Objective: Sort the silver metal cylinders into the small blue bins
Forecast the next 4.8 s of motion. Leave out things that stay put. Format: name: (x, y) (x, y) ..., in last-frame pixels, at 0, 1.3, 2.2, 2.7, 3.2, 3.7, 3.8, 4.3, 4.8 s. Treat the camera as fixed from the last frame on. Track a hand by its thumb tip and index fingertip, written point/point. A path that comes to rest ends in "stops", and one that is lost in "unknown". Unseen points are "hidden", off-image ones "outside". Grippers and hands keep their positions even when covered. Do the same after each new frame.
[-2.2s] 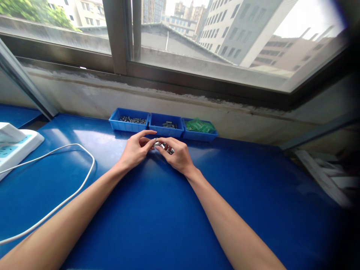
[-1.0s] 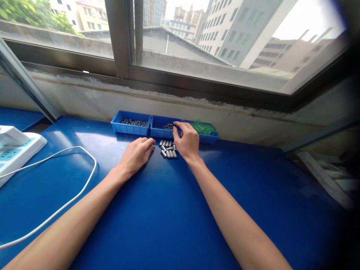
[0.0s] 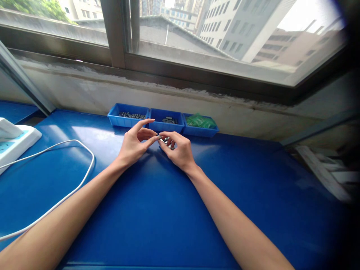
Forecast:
silver metal cylinder: (159, 137) (171, 123) hidden hidden hidden hidden hidden hidden hidden
silver metal cylinder: hidden hidden (155, 139) (158, 138) (166, 128) (172, 122) hidden hidden hidden
left hand: (160, 138)/(155, 120) (158, 147)/(161, 144) (156, 134)/(157, 129) (158, 134)/(154, 129) (161, 145)/(164, 137) (160, 148)/(163, 146) (159, 147)/(162, 147) (159, 146)/(162, 143) (159, 139)/(163, 138)
right hand: (161, 141)/(159, 136) (173, 123)/(172, 122) (166, 140)/(163, 135) (161, 144)/(160, 137) (169, 130)/(168, 129) (172, 122)/(173, 124) (173, 126)/(172, 130) (170, 132)/(169, 137) (168, 135)/(167, 139)

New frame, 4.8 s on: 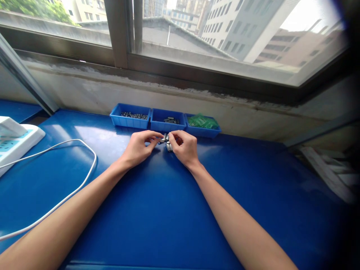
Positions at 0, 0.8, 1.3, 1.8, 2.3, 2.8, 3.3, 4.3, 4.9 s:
silver metal cylinder: (162, 140) (160, 136) (172, 126) (173, 121) hidden hidden hidden hidden hidden
silver metal cylinder: hidden hidden hidden hidden (157, 138) (156, 136) (160, 138) (176, 120) hidden
left hand: (162, 139)/(165, 138) (162, 136)/(158, 132) (162, 141)/(165, 135) (159, 145)/(162, 146) (160, 135)/(160, 127) (159, 133)/(156, 128) (162, 135)/(158, 129) (169, 160)/(178, 151) (163, 147)/(166, 142)
right hand: (170, 135)/(169, 139) (165, 143)/(162, 133) (173, 127)/(172, 124) (174, 120)/(176, 121) (171, 134)/(169, 135) (167, 140)/(164, 139) (162, 142)/(161, 139) (177, 118)/(177, 119) (174, 132)/(171, 131)

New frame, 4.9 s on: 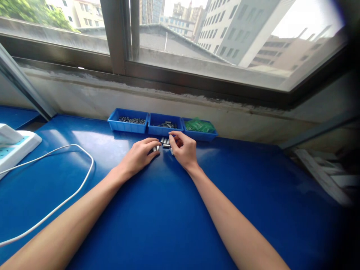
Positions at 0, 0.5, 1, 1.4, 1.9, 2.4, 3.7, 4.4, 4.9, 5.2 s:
silver metal cylinder: (155, 149) (154, 140) (158, 140) (163, 136) (163, 137) (169, 135) hidden hidden hidden hidden
silver metal cylinder: (158, 149) (158, 149) (158, 149) (156, 149) (154, 150) (152, 147) (157, 141) (177, 126) hidden hidden
left hand: (160, 151)/(163, 146) (155, 133)/(154, 139) (154, 136)/(155, 130) (163, 158)/(169, 153) (157, 151)/(162, 149) (155, 146)/(156, 148) (158, 138)/(157, 137) (160, 152)/(161, 153) (157, 144)/(162, 140) (157, 137)/(155, 136)
right hand: (172, 136)/(169, 135) (156, 152)/(156, 143) (161, 141)/(161, 144) (165, 138)/(165, 137) (164, 138)/(166, 136) (169, 134)/(170, 133) (158, 144)/(157, 140) (180, 129)/(178, 124) (172, 135)/(168, 132) (169, 138)/(164, 135)

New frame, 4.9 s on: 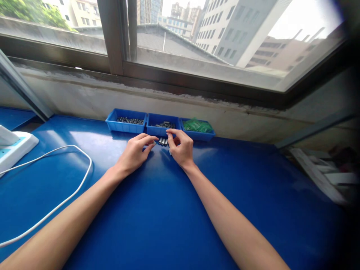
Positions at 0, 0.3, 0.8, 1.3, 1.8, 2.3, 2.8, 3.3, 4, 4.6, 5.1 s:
silver metal cylinder: (154, 144) (152, 143) (153, 140) (156, 141) (176, 128) hidden hidden hidden hidden hidden hidden
silver metal cylinder: hidden hidden hidden hidden hidden hidden hidden (156, 142) (156, 142) (171, 127) hidden
left hand: (156, 144)/(160, 140) (155, 137)/(153, 136) (155, 139)/(151, 135) (155, 138)/(153, 136) (165, 163)/(173, 152) (169, 169)/(177, 157) (160, 152)/(165, 152) (158, 143)/(157, 134) (158, 140)/(156, 131) (168, 156)/(169, 140) (173, 150)/(173, 138)
right hand: (170, 135)/(166, 132) (167, 138)/(162, 136) (164, 141)/(160, 137) (157, 144)/(156, 141) (177, 129)/(178, 128) (177, 129)/(176, 130) (173, 133)/(171, 135) (165, 140)/(164, 141) (155, 146)/(154, 143) (172, 124)/(173, 126) (183, 133)/(180, 136)

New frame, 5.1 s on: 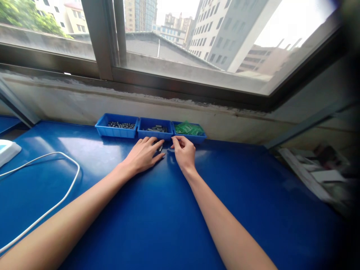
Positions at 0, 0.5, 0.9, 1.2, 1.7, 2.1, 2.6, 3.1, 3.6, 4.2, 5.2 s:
silver metal cylinder: (161, 149) (156, 150) (156, 152) (158, 150) (152, 141) (151, 142) (161, 121) hidden hidden hidden hidden
silver metal cylinder: hidden hidden hidden hidden hidden hidden (149, 145) (148, 146) (148, 142) (149, 140) (158, 128)
left hand: (164, 153)/(165, 141) (157, 152)/(160, 146) (156, 154)/(155, 153) (157, 152)/(157, 150) (153, 142)/(149, 142) (152, 140)/(148, 142) (151, 148)/(155, 142) (150, 148)/(154, 145) (151, 141)/(150, 142) (150, 139)/(149, 138) (152, 150)/(158, 147)
right hand: (174, 136)/(172, 139) (165, 141)/(163, 143) (164, 141)/(162, 145) (163, 142)/(162, 145) (161, 143)/(159, 144) (152, 148)/(152, 142) (163, 123)/(163, 122) (159, 138)/(157, 136) (157, 141)/(155, 140) (156, 142)/(154, 139) (159, 128)/(160, 128)

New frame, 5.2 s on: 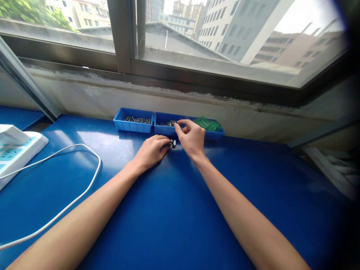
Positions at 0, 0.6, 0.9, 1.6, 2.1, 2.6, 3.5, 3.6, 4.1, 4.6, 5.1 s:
silver metal cylinder: hidden (163, 137) (161, 138) (167, 139) (181, 121) hidden hidden hidden hidden hidden hidden
silver metal cylinder: hidden hidden hidden hidden hidden (171, 143) (165, 138) (166, 137) (168, 139) (183, 128) hidden
left hand: (169, 146)/(174, 144) (164, 136)/(168, 135) (161, 132)/(165, 129) (170, 137)/(166, 133) (175, 150)/(180, 142) (169, 146)/(172, 147) (166, 135)/(166, 129) (167, 137)/(166, 129) (170, 138)/(167, 134) (179, 156)/(185, 147) (177, 155)/(182, 149)
right hand: (177, 123)/(176, 124) (173, 137)/(171, 136) (173, 137)/(170, 137) (167, 143)/(166, 138) (182, 122)/(183, 123) (183, 130)/(181, 130) (172, 139)/(171, 137) (170, 141)/(169, 136) (169, 142)/(166, 139) (183, 127)/(183, 127) (192, 127)/(188, 129)

